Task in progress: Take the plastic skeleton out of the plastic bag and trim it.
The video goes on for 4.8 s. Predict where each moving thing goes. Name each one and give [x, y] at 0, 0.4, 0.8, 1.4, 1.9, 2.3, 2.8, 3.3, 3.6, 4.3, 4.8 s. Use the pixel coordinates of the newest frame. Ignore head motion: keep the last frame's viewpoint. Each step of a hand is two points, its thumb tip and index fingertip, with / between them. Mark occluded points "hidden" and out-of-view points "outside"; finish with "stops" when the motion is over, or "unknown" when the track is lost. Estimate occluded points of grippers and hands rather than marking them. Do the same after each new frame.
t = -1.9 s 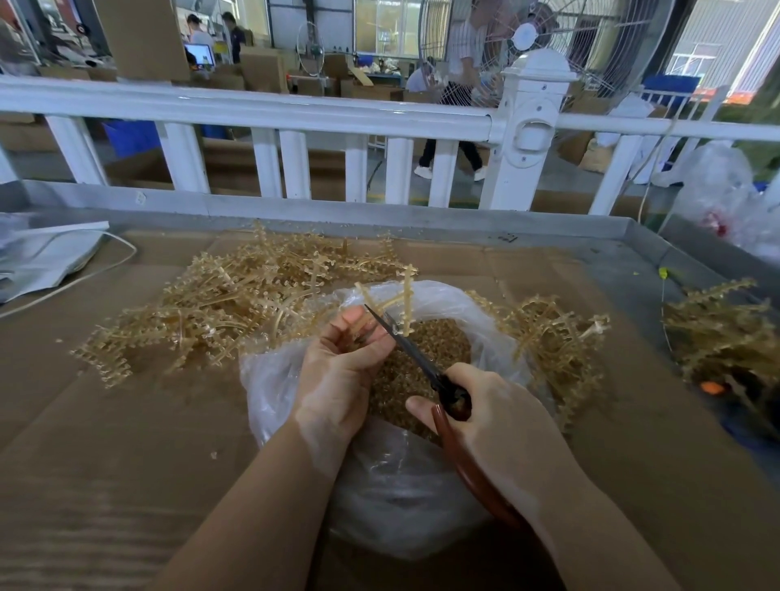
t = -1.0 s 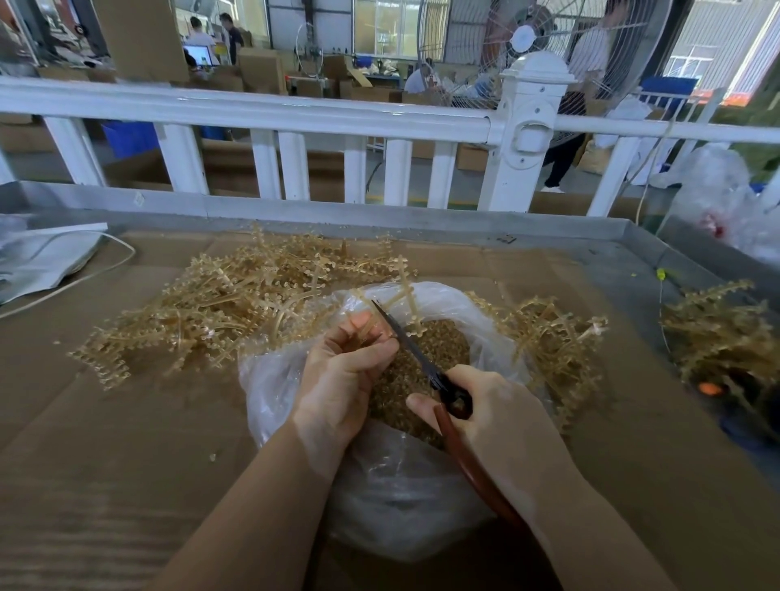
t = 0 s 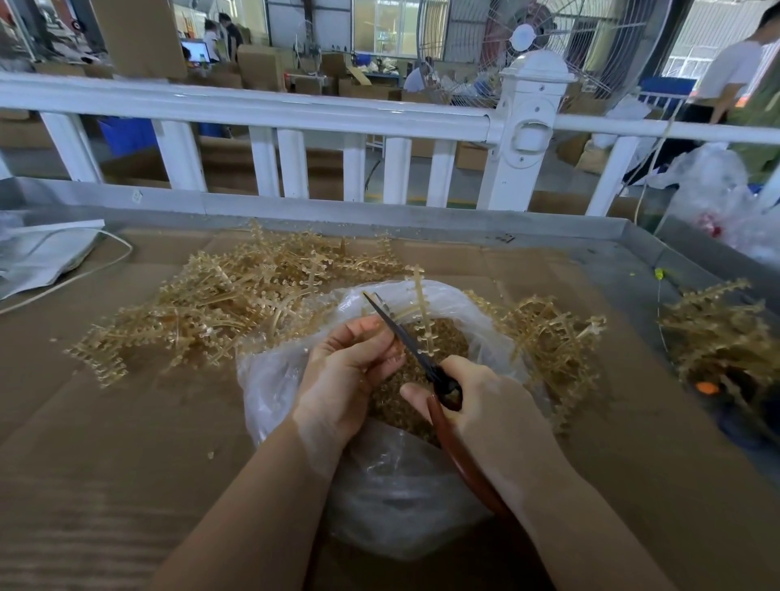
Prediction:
red-handled scissors: [439, 381] [440, 381] [502, 373] [463, 317] [480, 304] [482, 317] [481, 301] [457, 330] [451, 357] [457, 371] [466, 372]
golden plastic skeleton sprig: [401, 317] [401, 317] [383, 317] [414, 323] [406, 298] [403, 306] [428, 307] [405, 316] [394, 332] [395, 324] [401, 320]
left hand: [393, 341]/[389, 324] [392, 340]/[384, 324] [378, 327]/[367, 319] [410, 345]/[405, 327] [419, 321]/[352, 259] [406, 309]/[393, 288] [436, 300]/[430, 298] [395, 325]/[390, 317] [384, 331]/[386, 321] [386, 335]/[389, 314] [395, 341]/[399, 319]
right hand: [400, 381]/[440, 399] [397, 386]/[436, 395] [478, 385]/[478, 387] [428, 342]/[438, 319] [432, 323]/[446, 291] [437, 326]/[447, 305] [432, 321]/[451, 287] [412, 340]/[425, 314] [413, 349]/[433, 351] [418, 367]/[437, 372] [426, 368]/[447, 377]

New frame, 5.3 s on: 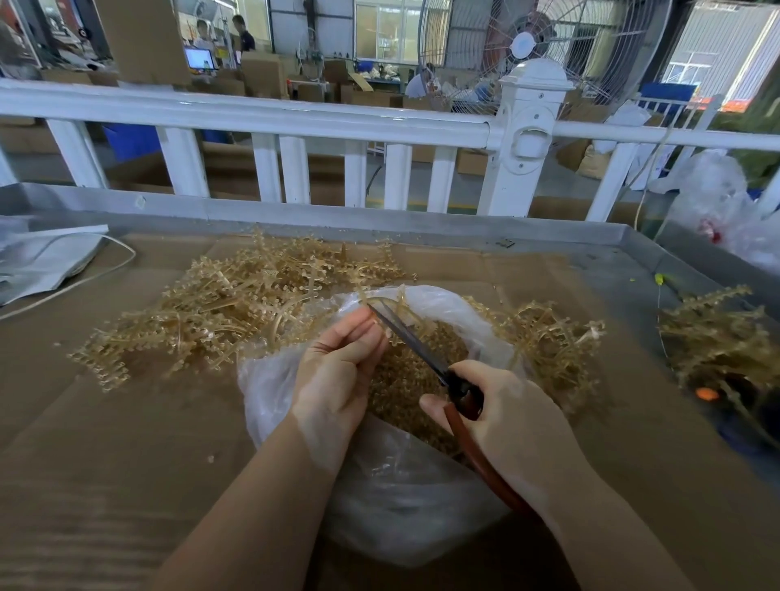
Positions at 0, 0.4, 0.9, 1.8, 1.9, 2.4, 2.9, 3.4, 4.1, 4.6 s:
red-handled scissors: [457, 392] [447, 393] [447, 389] [447, 394] [448, 395] [446, 394] [438, 385] stops
left hand: [380, 335]/[374, 308] [385, 340]/[384, 316] [391, 342]/[367, 327] [386, 339]/[365, 328] [386, 340]/[365, 327] [388, 338]/[366, 329] [393, 348]/[374, 330] [391, 343]/[389, 326] [384, 332]/[371, 326] [385, 333]/[371, 332]
right hand: [417, 394]/[433, 381] [411, 395]/[432, 377] [410, 387]/[432, 382] [409, 397]/[434, 395] [408, 396]/[434, 394] [407, 394]/[435, 397] [400, 382]/[429, 386] stops

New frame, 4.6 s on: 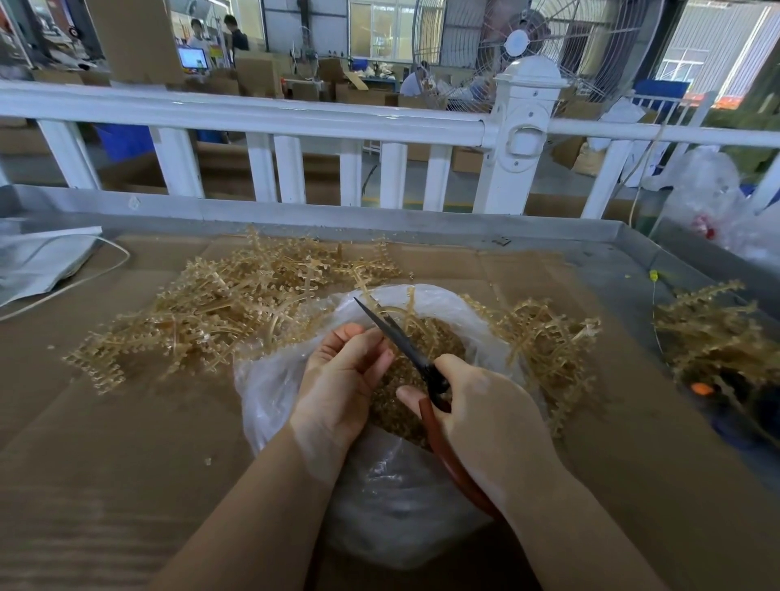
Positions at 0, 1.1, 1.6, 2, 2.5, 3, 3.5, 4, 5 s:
red-handled scissors: [434, 384] [436, 388] [434, 389] [436, 388] [439, 391] [448, 401] stops
golden plastic skeleton sprig: [388, 313] [386, 313] [385, 312] [386, 312] [382, 312] [382, 312] [379, 317] [378, 305] [376, 303]
left hand: [381, 332]/[367, 331] [381, 334]/[365, 333] [378, 330]/[357, 333] [380, 331]/[366, 330] [375, 329]/[365, 326] [374, 329]/[357, 322] [367, 309]/[373, 293] [364, 323]/[362, 300] [368, 328]/[355, 291]
right hand: [396, 382]/[424, 385] [397, 387]/[435, 398] [393, 386]/[429, 399] [393, 385]/[442, 408] [397, 390]/[433, 397] [404, 399]/[446, 413] [406, 411]/[436, 402] [406, 412]/[443, 420] [408, 405]/[435, 404]

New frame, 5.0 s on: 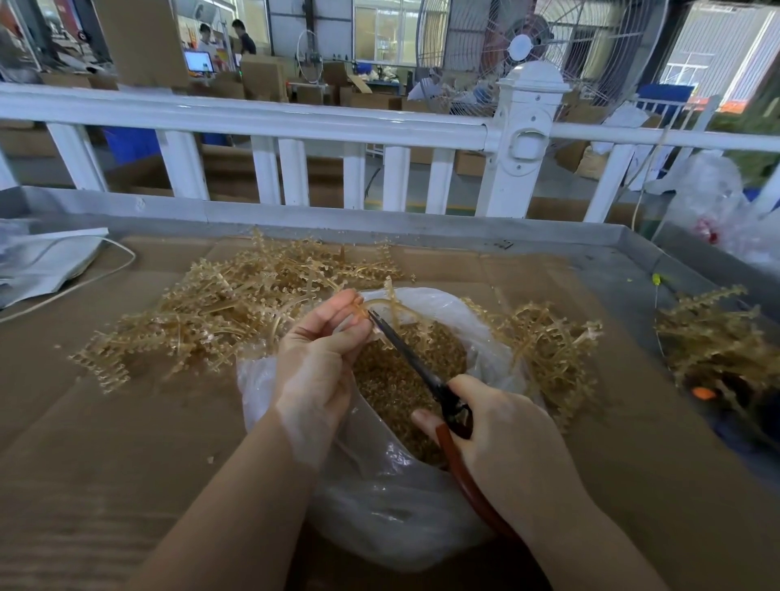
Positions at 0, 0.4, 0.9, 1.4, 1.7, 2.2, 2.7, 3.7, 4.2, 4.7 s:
red-handled scissors: [450, 405] [448, 405] [450, 403] [455, 392] [450, 398] [442, 397] [433, 397] [429, 394] stops
golden plastic skeleton sprig: [378, 305] [380, 309] [380, 313] [383, 332] [372, 328] [373, 331] [371, 330] [373, 332] [375, 335] [380, 337]
left hand: [369, 330]/[358, 293] [370, 333]/[363, 301] [376, 335]/[367, 304] [383, 354]/[372, 320] [376, 333]/[369, 317] [374, 335]/[368, 330] [373, 338]/[372, 331] [373, 324]/[371, 327] [375, 328]/[381, 338] [380, 332]/[383, 338]
right hand: [409, 406]/[436, 405] [407, 413]/[442, 416] [410, 409]/[438, 405] [413, 392]/[446, 406] [409, 401]/[442, 405] [402, 397]/[434, 397] [392, 395]/[432, 400] stops

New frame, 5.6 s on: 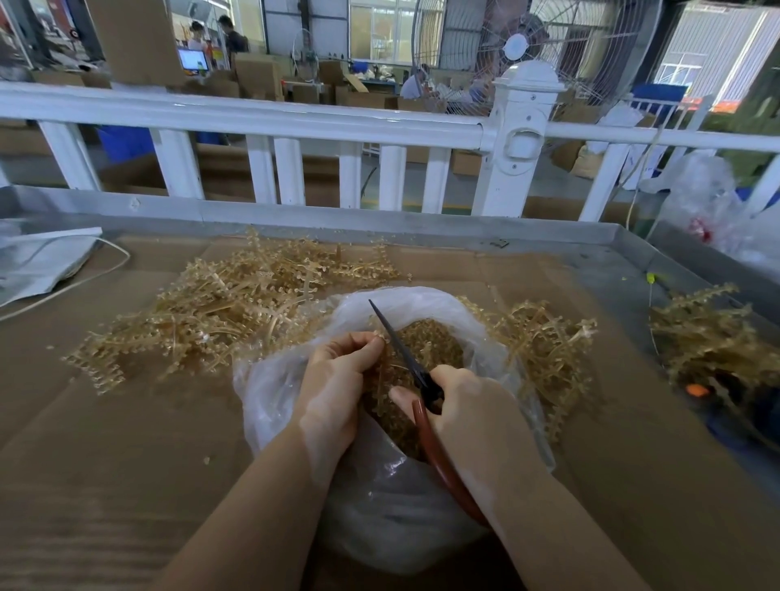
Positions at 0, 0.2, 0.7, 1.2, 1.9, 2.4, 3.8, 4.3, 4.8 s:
red-handled scissors: [428, 389] [450, 370] [435, 364] [442, 359] [468, 379] [462, 398] [452, 396] [493, 372] [466, 337]
golden plastic skeleton sprig: [383, 345] [377, 345] [379, 349] [378, 335] [358, 294] [356, 283] [364, 309] [372, 319] [395, 334]
left hand: [384, 343]/[382, 344] [367, 329]/[371, 334] [356, 323]/[361, 325] [387, 351]/[362, 325] [359, 305]/[342, 290] [353, 300]/[331, 288] [367, 327]/[353, 307] [371, 329]/[354, 311] [407, 341]/[380, 313]
right hand: [386, 380]/[420, 395] [408, 369]/[438, 384] [421, 357]/[430, 349] [408, 361]/[429, 357] [429, 373]/[458, 396] [420, 394]/[447, 408] [406, 399]/[450, 410] [466, 371]/[465, 368] [427, 359]/[438, 341]

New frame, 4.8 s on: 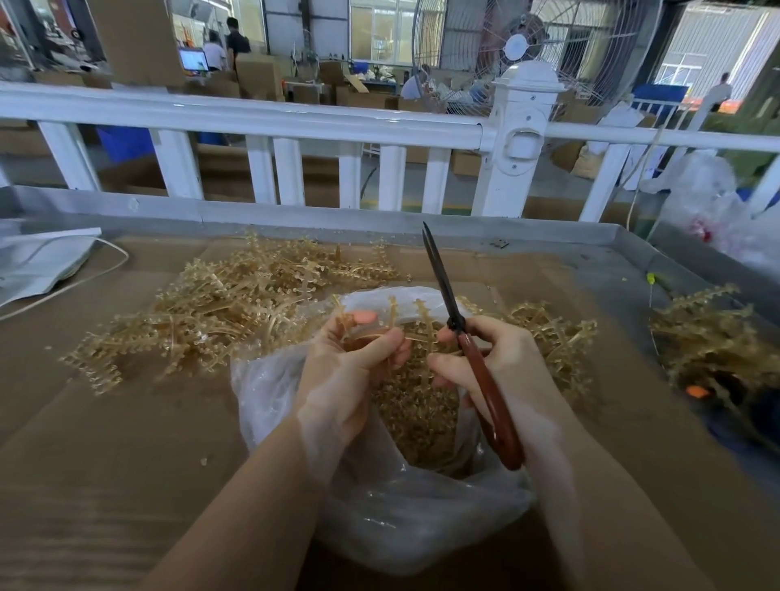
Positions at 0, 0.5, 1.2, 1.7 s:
red-handled scissors: [464, 338] [463, 340] [437, 364] [432, 369]
golden plastic skeleton sprig: [394, 335] [392, 344] [384, 355] hidden
left hand: [405, 342]/[379, 313] [400, 360]/[378, 313] [405, 361]/[367, 316] [396, 362]/[358, 309]

